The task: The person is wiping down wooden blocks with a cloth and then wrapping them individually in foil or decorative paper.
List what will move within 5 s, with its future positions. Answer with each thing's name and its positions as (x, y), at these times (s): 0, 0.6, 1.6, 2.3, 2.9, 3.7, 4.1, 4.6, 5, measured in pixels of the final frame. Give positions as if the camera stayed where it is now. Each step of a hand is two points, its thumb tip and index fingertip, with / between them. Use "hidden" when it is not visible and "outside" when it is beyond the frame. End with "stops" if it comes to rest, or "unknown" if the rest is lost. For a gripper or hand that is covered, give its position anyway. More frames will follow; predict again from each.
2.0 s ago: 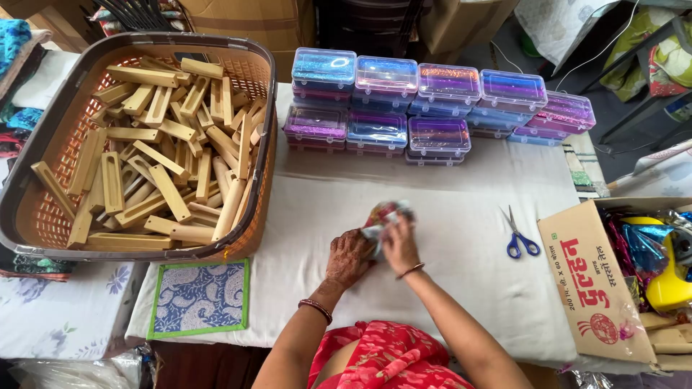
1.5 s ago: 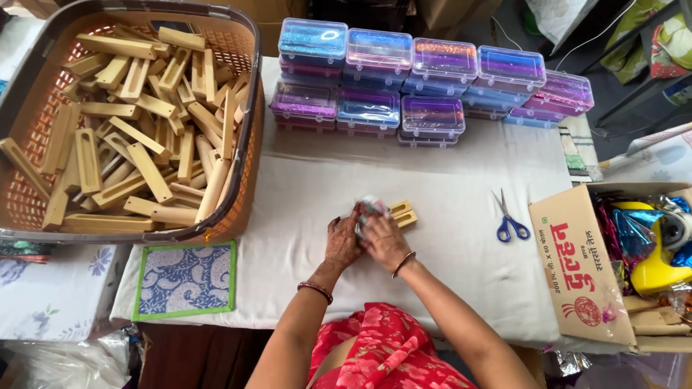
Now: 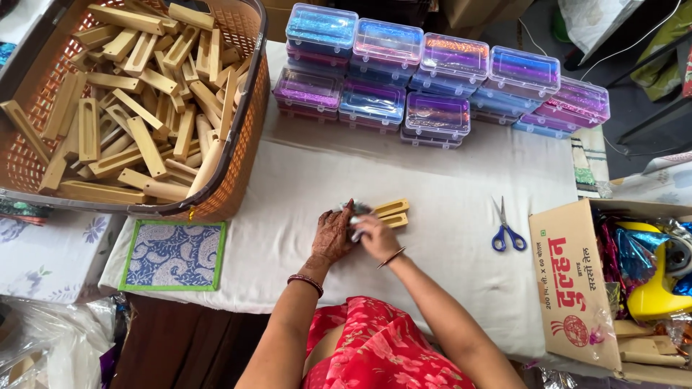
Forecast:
light blue floral cloth: (356, 216) (374, 207) (394, 207) (374, 219) (492, 254) (472, 214) (378, 212) (381, 209) (367, 215)
slotted wooden block: (386, 210) (397, 202) (372, 213) (387, 205) (386, 207) (382, 206) (385, 205) (385, 205) (390, 207)
slotted wooden block: (389, 223) (399, 214) (372, 225) (394, 218) (389, 223) (386, 221) (373, 227) (385, 225) (397, 229)
left hand: (356, 241)/(350, 200) (357, 240)/(353, 199) (366, 238)/(355, 198) (367, 236)/(353, 199) (371, 235)/(358, 197) (367, 235)/(356, 198) (360, 239)/(352, 201) stops
right hand: (366, 231)/(360, 222) (371, 232)/(370, 215) (383, 223)/(377, 209) (382, 231)/(369, 219) (499, 239)/(518, 229) (469, 210)/(483, 204) (380, 226)/(376, 209) (374, 220)/(373, 216) (372, 223)/(366, 212)

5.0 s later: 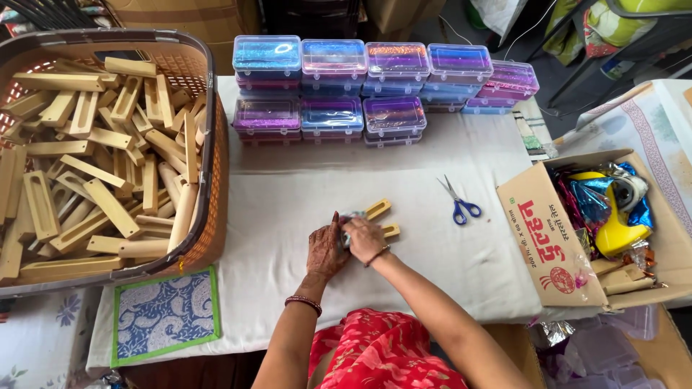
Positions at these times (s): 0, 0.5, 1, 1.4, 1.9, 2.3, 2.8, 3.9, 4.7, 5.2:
light blue floral cloth: (350, 226) (393, 218) (407, 211) (394, 218) (392, 219) (394, 220) (367, 215) (359, 236) (386, 213) (382, 210)
slotted wooden block: (371, 213) (371, 202) (371, 202) (372, 202) (374, 202) (376, 204) (382, 202) (372, 211) (362, 217) (360, 217)
slotted wooden block: (383, 232) (365, 234) (369, 232) (372, 229) (370, 230) (372, 226) (389, 219) (382, 223) (367, 229) (364, 230)
left hand: (350, 253)/(334, 212) (354, 246)/(336, 213) (366, 250)/(350, 211) (370, 244)/(357, 200) (370, 243)/(368, 219) (369, 247)/(371, 221) (362, 240)/(352, 211) (355, 249)/(340, 207) (360, 245)/(340, 206) (358, 242)/(340, 206)
right hand: (357, 232)/(349, 223) (398, 228)/(398, 215) (420, 215)/(413, 209) (398, 233)/(388, 219) (390, 231)/(382, 221) (398, 232)/(388, 220) (369, 230)/(362, 218) (350, 245)/(351, 231) (385, 214)/(378, 205) (376, 216)/(379, 194)

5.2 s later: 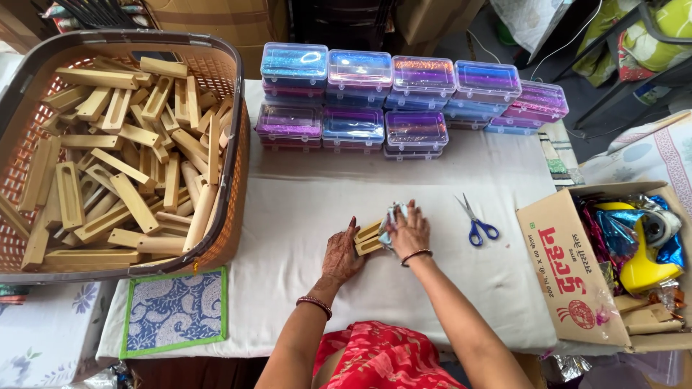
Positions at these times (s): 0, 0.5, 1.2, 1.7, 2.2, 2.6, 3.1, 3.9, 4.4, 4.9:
light blue floral cloth: (394, 224) (399, 220) (377, 233) (402, 228) (393, 223) (400, 223) (399, 228) (380, 225) (373, 231) (379, 228)
slotted wooden block: (371, 230) (375, 227) (386, 223) (379, 227) (372, 230) (376, 228) (377, 236) (357, 243) (388, 220) (385, 221)
slotted wooden block: (374, 243) (378, 241) (394, 234) (379, 240) (374, 242) (378, 240) (377, 247) (362, 254) (395, 227) (392, 228)
left hand: (367, 255)/(352, 217) (368, 256)/(353, 217) (363, 257)/(354, 217) (367, 255)/(353, 216) (367, 256)/(352, 218) (368, 254)/(354, 218) (379, 255)/(374, 218) (349, 236)/(363, 238) (348, 236)/(363, 238) (348, 235)/(356, 237)
right hand: (387, 229)/(392, 207) (397, 226)/(394, 218) (376, 239)/(376, 232) (395, 239)/(395, 232) (383, 229)/(391, 208) (394, 232)/(396, 213) (388, 249)/(380, 226) (364, 257)/(364, 224) (359, 269)/(360, 232) (361, 257)/(364, 230)

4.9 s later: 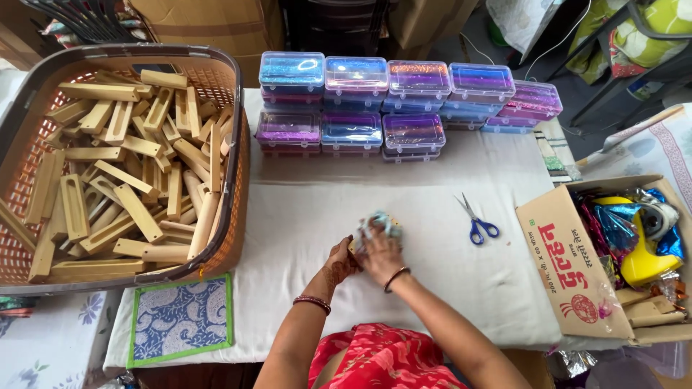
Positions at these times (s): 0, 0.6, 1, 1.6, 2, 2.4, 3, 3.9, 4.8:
light blue floral cloth: (378, 229) (368, 237) (412, 230) (398, 218) (397, 219) (375, 241) (389, 223) (379, 233) (416, 210)
slotted wooden block: (385, 221) (380, 221) (373, 226) (366, 228) (368, 229) (382, 220) (363, 240) (380, 224) (369, 222)
slotted wooden block: (391, 228) (388, 229) (379, 237) (368, 241) (370, 239) (390, 229) (366, 250) (387, 232) (389, 241)
left hand: (348, 237)/(357, 238) (347, 234)/(361, 240) (359, 232)/(361, 230) (368, 253)/(350, 222) (364, 255)/(349, 224) (359, 252)/(347, 226) (361, 262)/(349, 236) (361, 253)/(349, 227) (380, 236)/(388, 235)
right hand: (361, 258)/(364, 231) (367, 264)/(359, 250) (411, 232)/(412, 224) (389, 225)/(382, 210) (384, 230)/(384, 210) (380, 250)/(372, 246) (375, 241)/(374, 222) (380, 253)/(367, 246) (411, 218)/(412, 202)

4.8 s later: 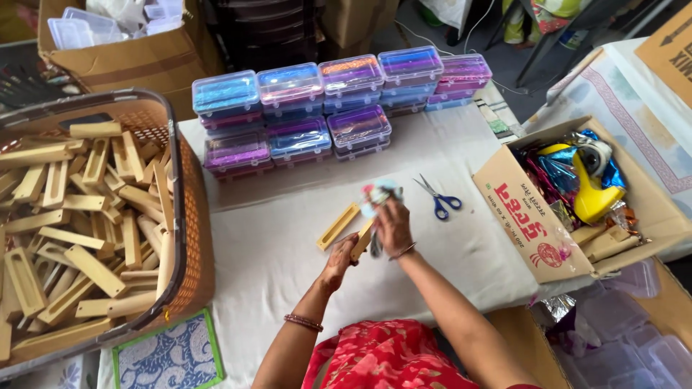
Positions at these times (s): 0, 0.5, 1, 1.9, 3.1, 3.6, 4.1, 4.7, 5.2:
light blue floral cloth: (379, 205) (417, 213) (423, 219) stops
slotted wooden block: (362, 241) (375, 245) (376, 244) (366, 233) (361, 243) stops
left hand: (352, 239)/(361, 235) (365, 266)/(357, 250) (363, 262)/(362, 244) (356, 253)/(346, 237) (347, 259)/(339, 244) stops
right hand: (376, 215)/(373, 199) (432, 196)/(450, 178) (573, 161)/(602, 152) (571, 171)/(580, 166) (571, 149)/(563, 153) (564, 170)/(571, 169) (537, 181)/(540, 177) (569, 165)/(572, 161) (564, 155)/(566, 154)

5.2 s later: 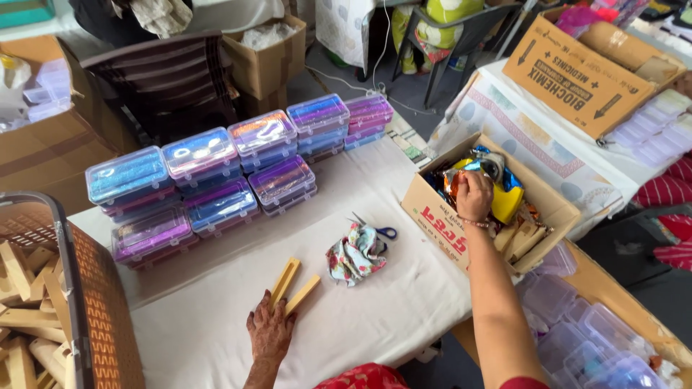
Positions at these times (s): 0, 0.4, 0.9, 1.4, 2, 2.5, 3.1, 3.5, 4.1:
slotted wooden block: (302, 295) (302, 295) (232, 313) stops
orange and silver foil sheet: (460, 184) (411, 202) (286, 294) (288, 313) (288, 308) (282, 310) (279, 315) (289, 313) (286, 316)
left hand: (295, 316)/(282, 300) (287, 315)/(281, 294) (266, 303)/(238, 282) (268, 294)/(264, 291) (257, 317)/(251, 297) (277, 303)/(257, 294) (247, 321)/(244, 310) (278, 324)/(269, 299) (274, 328)/(236, 310)
right hand: (460, 175)/(462, 174) (368, 207)/(369, 203) (303, 254)/(293, 251) (292, 280)/(293, 261) (314, 273)/(311, 274) (309, 351)/(304, 325) (319, 341)/(312, 330) (306, 310)/(298, 300) (307, 335)/(296, 283)

